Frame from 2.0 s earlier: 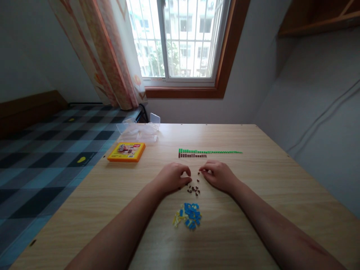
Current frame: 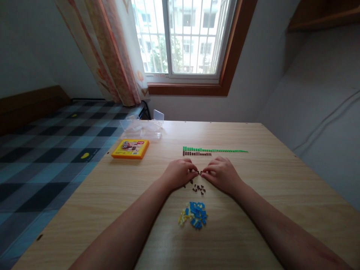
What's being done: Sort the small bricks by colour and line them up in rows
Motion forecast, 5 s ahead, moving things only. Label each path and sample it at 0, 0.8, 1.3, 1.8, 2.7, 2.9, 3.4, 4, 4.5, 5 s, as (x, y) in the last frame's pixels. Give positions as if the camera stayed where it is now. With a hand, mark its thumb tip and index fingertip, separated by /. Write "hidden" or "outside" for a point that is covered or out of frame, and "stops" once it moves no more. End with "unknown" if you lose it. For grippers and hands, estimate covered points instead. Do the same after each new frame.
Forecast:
small brown brick: (184, 187) (186, 187) (186, 185) (194, 170) hidden hidden hidden hidden hidden hidden
left hand: (197, 173)/(198, 173) (185, 185)/(186, 184) (184, 186)/(184, 185) (192, 170)/(193, 171) (190, 179)/(193, 179) (190, 184)/(194, 184) (187, 181)/(192, 184) (188, 173)/(190, 174) (193, 172)/(195, 174) (192, 171)/(195, 173)
right hand: (202, 174)/(204, 175) (206, 175)/(205, 178) (206, 175)/(205, 178) (204, 188)/(198, 191) (203, 179)/(201, 181) (205, 179)/(203, 182) (209, 172)/(206, 175) (206, 177)/(204, 179) (207, 176)/(205, 178) (207, 189)/(199, 192)

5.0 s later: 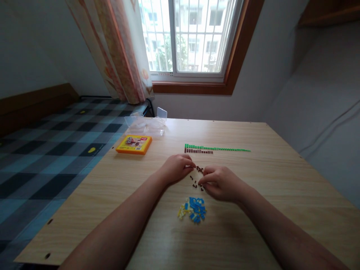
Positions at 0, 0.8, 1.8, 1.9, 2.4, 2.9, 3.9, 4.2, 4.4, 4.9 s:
small brown brick: hidden hidden hidden hidden (203, 190) (203, 190) (203, 190) (208, 180) (213, 179) (215, 175)
left hand: (193, 168)/(196, 170) (191, 186)/(195, 185) (197, 171)/(197, 172) (196, 170)/(198, 170) (196, 170)/(197, 172) (199, 186)/(203, 188) (186, 160)/(188, 162) (190, 172)/(193, 166) (192, 180)/(188, 173) (192, 161)/(181, 167)
right hand: (206, 185)/(199, 188) (196, 186)/(198, 188) (210, 176)/(206, 177) (210, 175)/(206, 175) (205, 186)/(202, 188) (206, 188)/(204, 190) (207, 190)/(203, 192) (213, 181)/(208, 184) (215, 180)/(213, 183) (219, 177)/(215, 176)

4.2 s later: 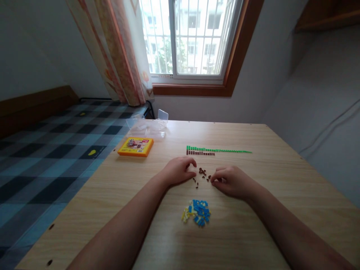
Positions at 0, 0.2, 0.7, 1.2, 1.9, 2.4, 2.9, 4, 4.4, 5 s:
small brown brick: (211, 181) (216, 181) (218, 177) (217, 168) (216, 164) (219, 154) (217, 154) stops
left hand: (193, 174)/(195, 168) (195, 182)/(191, 175) (195, 162)/(184, 170) (194, 161)/(184, 168) (192, 153)/(189, 162) (193, 156)/(186, 164) (191, 154)/(183, 163) (192, 156)/(184, 164) (192, 156)/(184, 164) (195, 167)/(201, 169)
right hand: (216, 183)/(211, 185) (218, 182)/(216, 185) (222, 178)/(218, 178) (220, 169)/(215, 170) (218, 165)/(215, 165) (219, 154)/(218, 154) (219, 154)/(216, 154) (218, 154)/(214, 155) (218, 154)/(215, 155) (212, 173)/(204, 173)

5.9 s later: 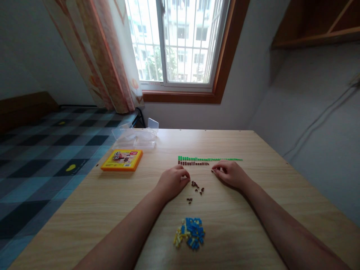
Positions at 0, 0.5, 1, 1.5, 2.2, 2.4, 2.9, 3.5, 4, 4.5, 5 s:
small brown brick: (213, 171) (211, 165) stops
small brown brick: (189, 179) (190, 179) (190, 179) (189, 179) (189, 179) (192, 181) (193, 176) (210, 172) (214, 164) stops
right hand: (215, 171)/(212, 171) (215, 166)/(211, 166) (214, 165)/(210, 165) (214, 165)/(210, 165) (209, 171)/(205, 172) (204, 176)/(199, 177) (200, 179)/(193, 179) (213, 173)/(209, 175) (216, 164)/(212, 165) stops

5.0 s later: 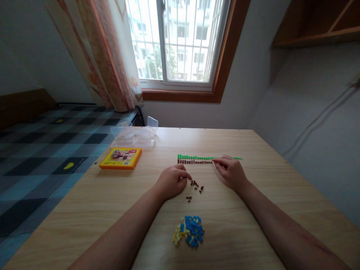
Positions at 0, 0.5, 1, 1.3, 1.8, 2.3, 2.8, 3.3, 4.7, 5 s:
small brown brick: (194, 181) (195, 182) (198, 179) (206, 176) (209, 174) (216, 167) (216, 164) stops
small brown brick: (192, 181) (192, 182) (190, 179) (189, 176) (188, 176) (188, 176) hidden hidden (192, 178) (201, 175)
left hand: (183, 178)/(192, 181) (184, 181)/(194, 183) (188, 179)/(191, 181) (187, 177)/(189, 180) (186, 171)/(189, 174) (185, 176)/(189, 178) (187, 176)/(188, 178) (187, 176)/(188, 178) (184, 178)/(192, 179) (182, 175)/(189, 177)
right hand: (216, 163)/(211, 162) (203, 183)/(194, 184) (202, 180)/(198, 182) (209, 176)/(207, 178) (214, 174)/(208, 176) (218, 169)/(215, 172) (219, 164)/(215, 165) (217, 163)/(212, 163) (196, 181)/(192, 181) (204, 177)/(202, 179)

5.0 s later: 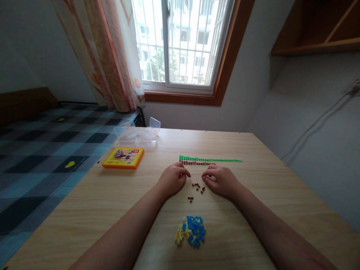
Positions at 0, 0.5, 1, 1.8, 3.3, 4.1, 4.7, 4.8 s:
small brown brick: (202, 176) (218, 165) stops
small brown brick: (197, 184) (197, 184) (197, 184) (197, 184) (204, 182) (221, 165) stops
right hand: (205, 178)/(204, 180) (221, 165)/(217, 166) (220, 164)/(216, 164) (220, 164)/(216, 164) (206, 182)/(204, 183) (223, 164)/(221, 166) (220, 163)/(219, 164) (221, 163)/(219, 165)

